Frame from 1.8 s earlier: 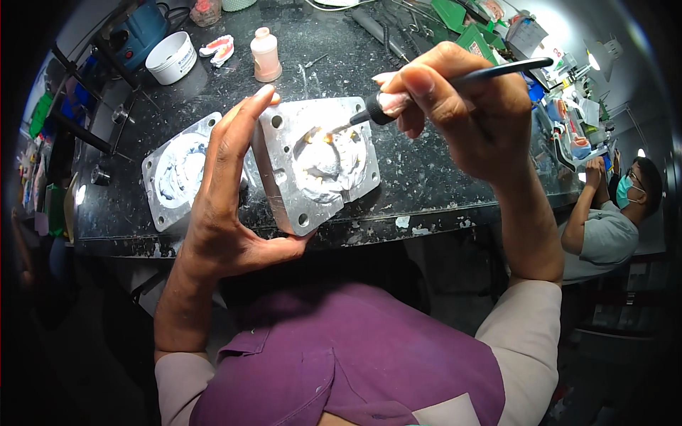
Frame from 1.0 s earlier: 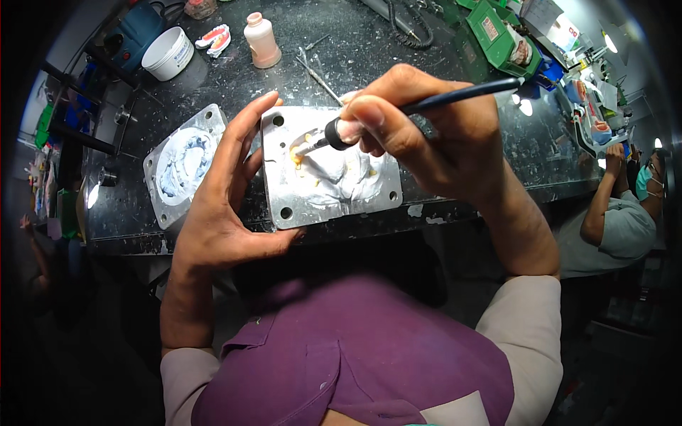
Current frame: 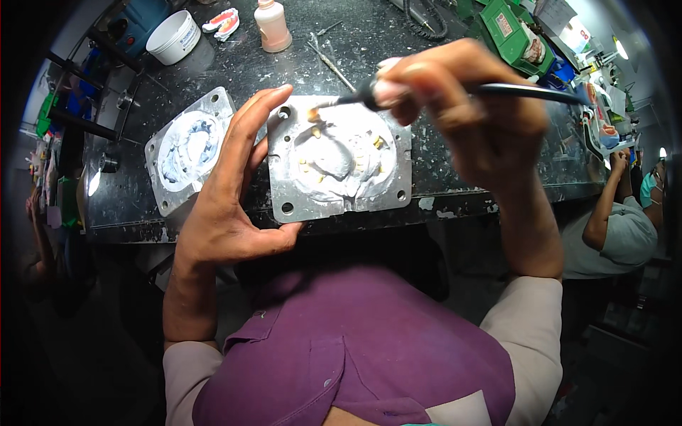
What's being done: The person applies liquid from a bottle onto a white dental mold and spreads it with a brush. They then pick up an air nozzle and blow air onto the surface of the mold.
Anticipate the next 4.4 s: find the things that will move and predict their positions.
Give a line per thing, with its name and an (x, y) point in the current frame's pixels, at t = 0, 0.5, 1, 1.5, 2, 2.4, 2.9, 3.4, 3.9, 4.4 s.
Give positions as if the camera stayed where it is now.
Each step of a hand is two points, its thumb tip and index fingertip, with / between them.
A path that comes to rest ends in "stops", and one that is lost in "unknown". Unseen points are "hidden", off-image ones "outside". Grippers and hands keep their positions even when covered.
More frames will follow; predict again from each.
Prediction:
metal flask with white dental mold and yellow teeth: (340, 158) (341, 157) (339, 155) (341, 149) (347, 140) (349, 142) (348, 149) (344, 144) (339, 140) (339, 143)
black-handled brush with bottle cap collar: (432, 93) (443, 92) (480, 99) (479, 140) (485, 135) (489, 134) (487, 174) (496, 86) outside outside
small plastic bottle of pink liquid: (272, 26) (272, 26) (272, 26) (272, 26) (272, 26) (272, 26) (272, 26) (272, 26) (281, 23) (269, 58)
left hand: (293, 221)/(283, 90) (293, 219)/(284, 88) (288, 218)/(289, 90) (292, 208)/(289, 78) (297, 197)/(298, 67) (295, 199)/(308, 65) (294, 208)/(315, 79) (307, 203)/(315, 77) (307, 194)/(285, 82) (347, 197)/(275, 74)
right hand: (429, 71)/(400, 66) (443, 70)/(415, 73) (476, 79)/(451, 94) (471, 125)/(458, 123) (459, 124)/(461, 116) (493, 119)/(470, 127) (472, 167)/(459, 163) (537, 68)/(491, 70) outside outside

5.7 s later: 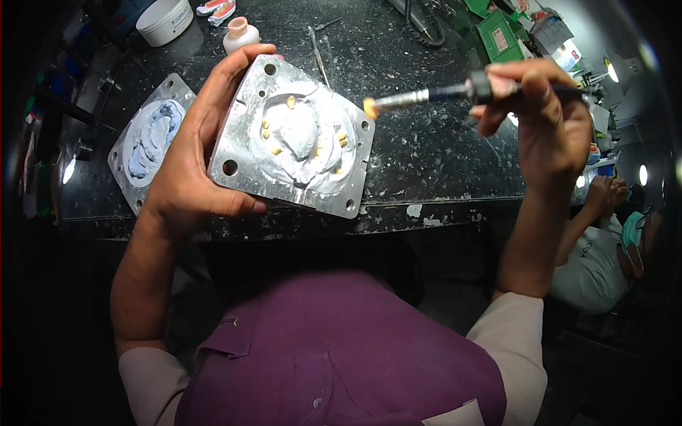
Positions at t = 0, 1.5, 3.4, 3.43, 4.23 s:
metal flask with white dental mold and yellow teeth: (297, 138) (315, 134) (308, 125) (308, 125) (318, 127)
black-handled brush with bottle cap collar: (480, 89) (452, 120) (462, 149) (461, 151) (472, 151)
left hand: (264, 206)/(266, 47) (274, 185)/(285, 51) (254, 22)/(315, 25) (256, 22)/(316, 26) (297, 25)/(331, 33)
right hand: (538, 67)/(493, 72) (477, 124)/(455, 109) (470, 140)/(448, 130) (473, 140)/(446, 127) (470, 144)/(439, 125)

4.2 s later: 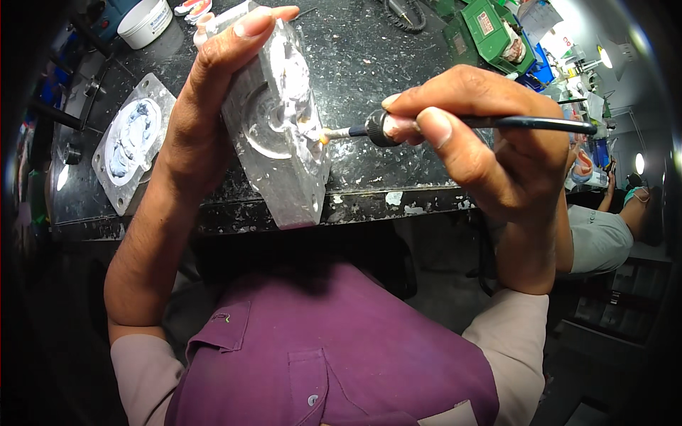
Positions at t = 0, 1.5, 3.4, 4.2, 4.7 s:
metal flask with white dental mold and yellow teeth: (279, 115) (265, 118) (283, 145) (283, 157) (281, 163)
black-handled brush with bottle cap collar: (442, 125) (436, 97) (480, 53) (402, 169) (419, 178)
left hand: (241, 12)/(293, 20) (206, 33)/(294, 40) (173, 164)/(288, 103) (188, 152)/(268, 112) (183, 170)/(252, 134)
right hand: (439, 116)/(403, 99) (429, 87)/(412, 79) (532, 90)/(488, 41) (407, 242)/(395, 174) (448, 194)/(423, 164)

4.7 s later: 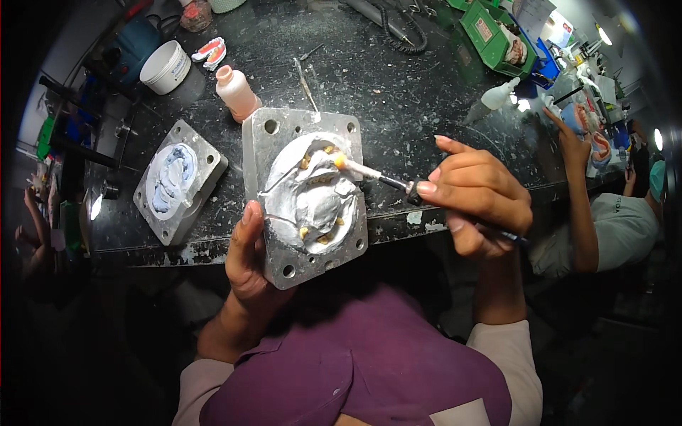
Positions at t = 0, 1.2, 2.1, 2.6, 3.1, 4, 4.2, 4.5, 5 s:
metal flask with white dental mold and yellow teeth: (309, 194) (303, 199) (309, 194) (303, 195) (296, 200) (295, 200) (291, 202) (288, 198) (290, 196)
black-handled brush with bottle cap collar: (428, 198) (460, 189) (420, 180) (416, 174) (446, 188) (455, 129) (440, 119) (436, 145) (445, 151)
left hand: (223, 204)/(281, 171) (213, 208)/(279, 172) (232, 196)/(293, 160) (226, 198)/(293, 164) (254, 247)/(281, 175) (283, 249)/(265, 143) (255, 232)/(280, 165) (208, 215)/(274, 164) (208, 202)/(264, 156)
right hand: (458, 209)/(429, 186) (474, 207)/(443, 173) (426, 180)/(396, 155) (432, 179)/(401, 153) (486, 196)/(433, 152) (477, 78)/(418, 102) (456, 71)/(401, 98) (457, 117)/(402, 123) (459, 125)/(411, 127)

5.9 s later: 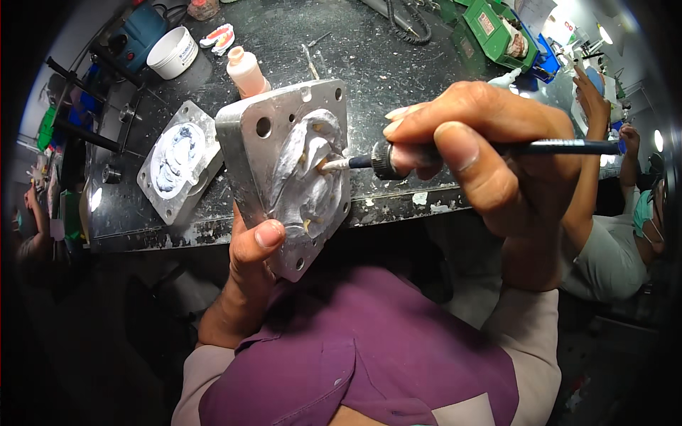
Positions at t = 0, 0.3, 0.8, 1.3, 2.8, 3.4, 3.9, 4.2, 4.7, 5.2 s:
metal flask with white dental mold and yellow teeth: (293, 173) (288, 173) (293, 173) (289, 172) (288, 163) (291, 187) (276, 240) (288, 279) (316, 305) (302, 292)
black-handled brush with bottle cap collar: (453, 152) (441, 202) (450, 151) (462, 139) (358, 222) outside (243, 36) hidden hidden hidden
left hand: (256, 207)/(286, 144) (260, 214)/(281, 147) (200, 200)/(262, 145) (195, 184)/(248, 136) (194, 171)/(268, 121) (203, 182)/(283, 138) (211, 225)/(283, 197) (227, 245)/(311, 250) (269, 295)/(320, 277) (249, 277)/(300, 262)
right hand: (447, 128)/(406, 127) (447, 207)/(406, 167) (482, 120)/(428, 118) (481, 116)/(433, 109) (343, 239)/(334, 183) outside (229, 30)/(286, 23) (535, 205)/(510, 181) (493, 214)/(496, 207) (431, 332)/(429, 312)

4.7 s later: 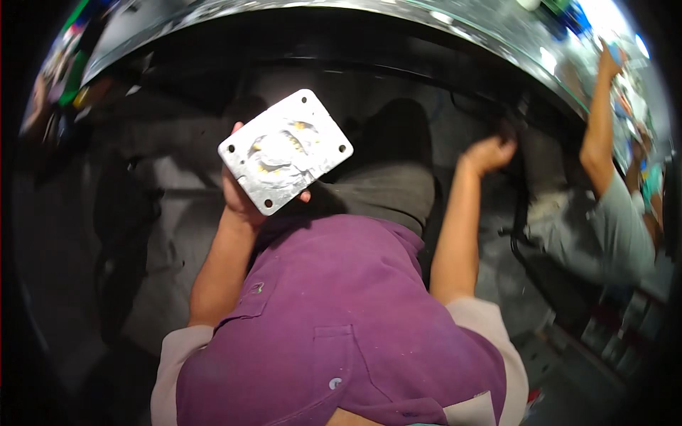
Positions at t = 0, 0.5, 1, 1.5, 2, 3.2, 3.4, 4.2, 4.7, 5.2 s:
metal air nozzle gun: hidden (433, 199) (366, 180) (365, 167) (353, 154) (343, 157) (351, 156) (329, 160) (319, 154) (334, 171)
left hand: (233, 125)/(299, 113) (221, 120)/(282, 113) stops
right hand: (511, 126)/(514, 121) (427, 217)/(428, 186) (359, 198)/(361, 169) (354, 186)/(360, 160) (340, 169)/(348, 145) (330, 176)/(342, 151) (336, 174)/(351, 155) (315, 177)/(330, 152) (305, 171)/(323, 146) (321, 185)/(336, 164)

